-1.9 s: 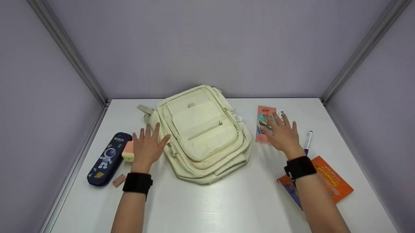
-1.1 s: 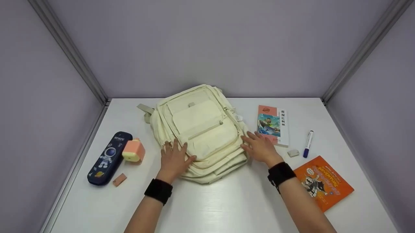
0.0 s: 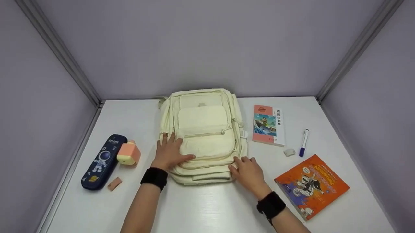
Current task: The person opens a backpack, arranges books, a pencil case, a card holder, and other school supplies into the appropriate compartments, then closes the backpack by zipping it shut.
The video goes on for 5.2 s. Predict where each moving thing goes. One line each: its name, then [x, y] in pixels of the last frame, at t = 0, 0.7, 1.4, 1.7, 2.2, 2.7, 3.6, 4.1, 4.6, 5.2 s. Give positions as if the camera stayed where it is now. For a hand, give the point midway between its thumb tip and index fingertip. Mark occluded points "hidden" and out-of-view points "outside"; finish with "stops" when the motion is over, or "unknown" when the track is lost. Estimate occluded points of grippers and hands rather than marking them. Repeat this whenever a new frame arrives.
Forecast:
left hand: [189, 146] [191, 142] [214, 155] [215, 155] [211, 150] [208, 144] [207, 143] [211, 146] stops
right hand: [232, 160] [230, 160] [235, 159] [239, 157] [250, 142] [242, 133] [243, 130] [246, 139] [246, 147] [247, 158]

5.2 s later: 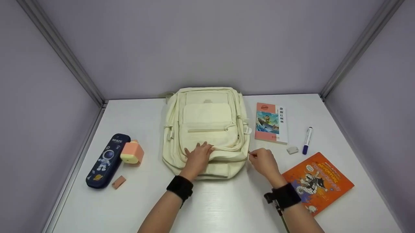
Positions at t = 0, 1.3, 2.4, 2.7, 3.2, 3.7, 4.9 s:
left hand: [215, 147] [217, 146] [228, 168] [229, 166] [225, 167] [226, 167] [207, 172]
right hand: [250, 156] [229, 168] [227, 170] [223, 170] [231, 156] [227, 156] [232, 156]

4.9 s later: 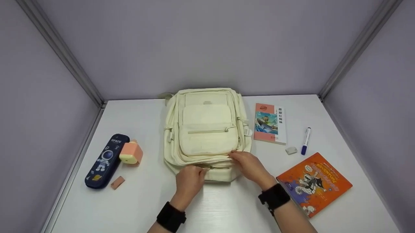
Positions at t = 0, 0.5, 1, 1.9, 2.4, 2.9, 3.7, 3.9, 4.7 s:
left hand: [206, 172] [193, 173] [185, 172] [170, 168] [176, 167] [174, 170] [162, 161] [162, 157] [162, 144]
right hand: [231, 157] [231, 157] [231, 157] [233, 159] [209, 161] [207, 162] [208, 165] stops

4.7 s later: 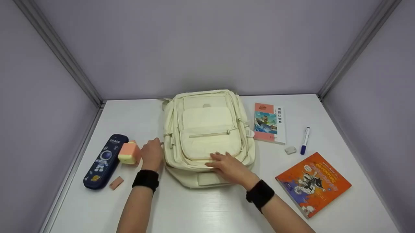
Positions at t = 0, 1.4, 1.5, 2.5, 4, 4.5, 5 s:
orange hardcover book: [313, 184] [313, 184] [313, 184] [313, 184] [313, 178] [315, 166] [315, 165]
left hand: [161, 144] [191, 139] [195, 143] [196, 153] [186, 141] stops
right hand: [210, 166] [211, 161] [211, 159] [213, 154] [289, 178] [296, 174] [313, 172]

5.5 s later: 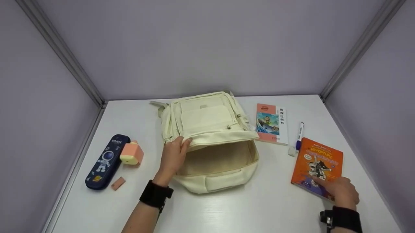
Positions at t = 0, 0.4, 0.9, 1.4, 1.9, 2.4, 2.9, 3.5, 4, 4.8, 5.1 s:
orange hardcover book: [317, 166] [317, 167] [320, 164] [321, 159] [320, 147] [302, 150] [273, 154] [231, 147] [228, 148] [217, 143] [215, 140]
left hand: [189, 143] [189, 143] [189, 142] [188, 142] [188, 135] [185, 118] [185, 114] [185, 113] [182, 107] stops
right hand: [322, 181] [322, 183] [329, 177] [337, 164] [338, 154] [321, 152] [295, 151] [250, 146] [246, 156] [233, 148] [233, 145]

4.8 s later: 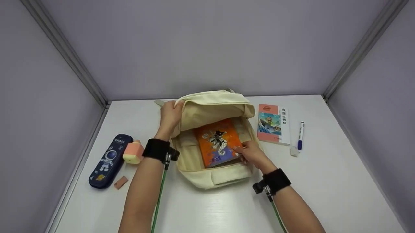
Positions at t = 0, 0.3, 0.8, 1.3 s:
orange hardcover book: [219, 142] [216, 139] [211, 135] [211, 135]
right hand: [235, 148] [235, 145] [231, 137] [247, 134]

